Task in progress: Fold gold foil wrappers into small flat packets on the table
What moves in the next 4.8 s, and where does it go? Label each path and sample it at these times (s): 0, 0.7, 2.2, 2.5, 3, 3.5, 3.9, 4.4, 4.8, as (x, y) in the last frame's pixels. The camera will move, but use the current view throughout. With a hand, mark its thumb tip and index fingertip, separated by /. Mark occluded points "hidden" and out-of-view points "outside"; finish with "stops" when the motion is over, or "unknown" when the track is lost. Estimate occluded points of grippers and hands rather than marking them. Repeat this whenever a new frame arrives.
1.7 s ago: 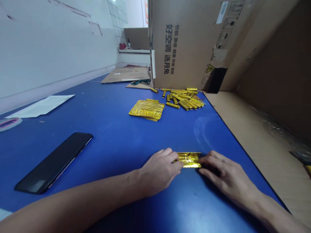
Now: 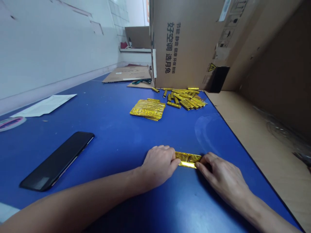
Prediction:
left hand: (177, 159)/(172, 162) (176, 160)/(172, 159) (188, 188)/(181, 159) (188, 197)/(185, 163) (188, 200)/(187, 164) (188, 198)/(188, 161) (189, 197)/(183, 155) (188, 188)/(182, 152) (184, 168)/(180, 152)
right hand: (200, 163)/(203, 168) (202, 169)/(194, 171) (192, 190)/(190, 178) (193, 190)/(190, 177) (192, 195)/(191, 184) (190, 193)/(185, 179) (188, 193)/(186, 178) (190, 194)/(186, 179) (184, 204)/(178, 181)

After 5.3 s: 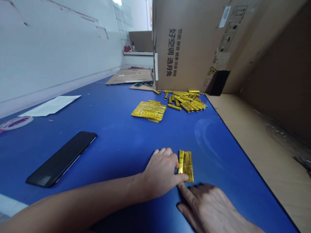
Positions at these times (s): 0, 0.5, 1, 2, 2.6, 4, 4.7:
gold foil wrapper: (186, 166) (191, 171) (192, 171) (198, 190) (196, 181) (193, 178) (193, 179)
left hand: (185, 175)/(176, 168) (182, 171)/(181, 168) (183, 164)/(183, 163) (191, 180)/(192, 183) (185, 167)/(184, 170) (182, 163)/(185, 171) (184, 164)/(186, 170)
right hand: (182, 205)/(179, 192) (184, 207)/(178, 191) (203, 167)/(201, 157) (195, 180)/(199, 192) (200, 172)/(199, 185) stops

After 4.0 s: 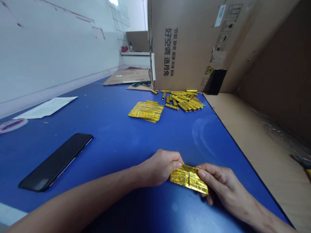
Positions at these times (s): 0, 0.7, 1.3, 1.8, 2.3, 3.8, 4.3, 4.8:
gold foil wrapper: (190, 179) (190, 180) (192, 172) (192, 172) (193, 169) (189, 165) (185, 164) (186, 163)
left hand: (178, 164)/(181, 171) (180, 165)/(183, 171) (181, 166)/(186, 162) (181, 167)/(188, 162) (182, 165)/(188, 162) (181, 161)/(182, 161) (178, 156)/(180, 156) (177, 160)/(177, 164)
right hand: (197, 171)/(196, 184) (196, 171)/(196, 184) (198, 165)/(190, 163) (198, 167)/(192, 166) (203, 168)/(196, 163) (196, 162)/(195, 166) (195, 161)/(193, 164) (196, 165)/(193, 170)

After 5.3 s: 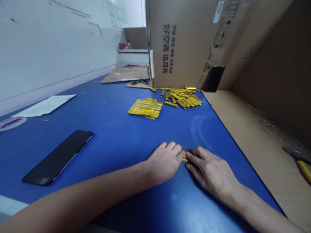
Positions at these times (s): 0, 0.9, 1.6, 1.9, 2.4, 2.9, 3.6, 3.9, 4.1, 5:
gold foil wrapper: (185, 157) (185, 155) (185, 151) (185, 151) (185, 149) (185, 148) (186, 146) (186, 146) (185, 146) (183, 145)
left hand: (178, 161)/(184, 155) (176, 159)/(178, 158) (177, 154)/(176, 154) (178, 152)/(176, 153) (179, 153)/(178, 151) (179, 153)/(180, 150) (179, 147)/(180, 147) (178, 146)/(179, 149) (178, 145)/(178, 149) (176, 144)/(177, 144)
right hand: (190, 164)/(187, 159) (194, 163)/(189, 160) (193, 156)/(188, 154) (192, 155)/(187, 154) (191, 155)/(187, 152) (192, 154)/(188, 149) (194, 150)/(191, 151) (194, 147)/(192, 150) (191, 153)/(190, 153) (191, 145)/(192, 147)

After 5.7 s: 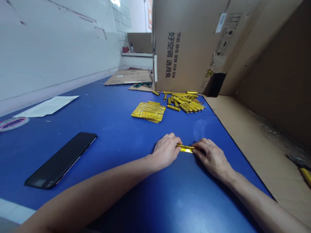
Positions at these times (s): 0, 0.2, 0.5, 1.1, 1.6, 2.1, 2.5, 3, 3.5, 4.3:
left hand: (179, 147)/(181, 146) (179, 147)/(181, 147) (179, 148)/(180, 151) (179, 148)/(180, 148) (179, 145)/(181, 145) (182, 146)/(188, 146) (180, 145)/(184, 146) (175, 145)/(179, 145) (179, 150)/(180, 149) (180, 165)/(183, 150)
right hand: (194, 149)/(192, 150) (195, 149)/(192, 151) (195, 151)/(190, 152) (196, 152)/(191, 153) (194, 154)/(189, 151) (195, 150)/(198, 156) (194, 148)/(199, 157) (189, 164)/(184, 151) (182, 172)/(183, 152) (184, 171)/(183, 150)

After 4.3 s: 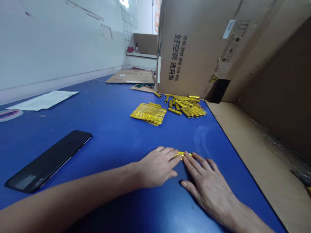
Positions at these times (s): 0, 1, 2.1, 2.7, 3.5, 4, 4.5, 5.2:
gold foil wrapper: (182, 155) (184, 158) (186, 164) (185, 165) (183, 164) (176, 159) (178, 157) (179, 159)
left hand: (178, 174)/(183, 158) (184, 202)/(184, 165) (192, 228)/(187, 175) outside/(187, 181) (190, 218)/(182, 182) (167, 163)/(167, 163) (188, 208)/(180, 158) (184, 220)/(178, 166)
right hand: (183, 181)/(182, 158) (193, 172)/(189, 156) (188, 180)/(186, 154) (187, 168)/(186, 149) (182, 134)/(187, 126) (184, 188)/(178, 160) (182, 189)/(179, 159) (189, 176)/(184, 153)

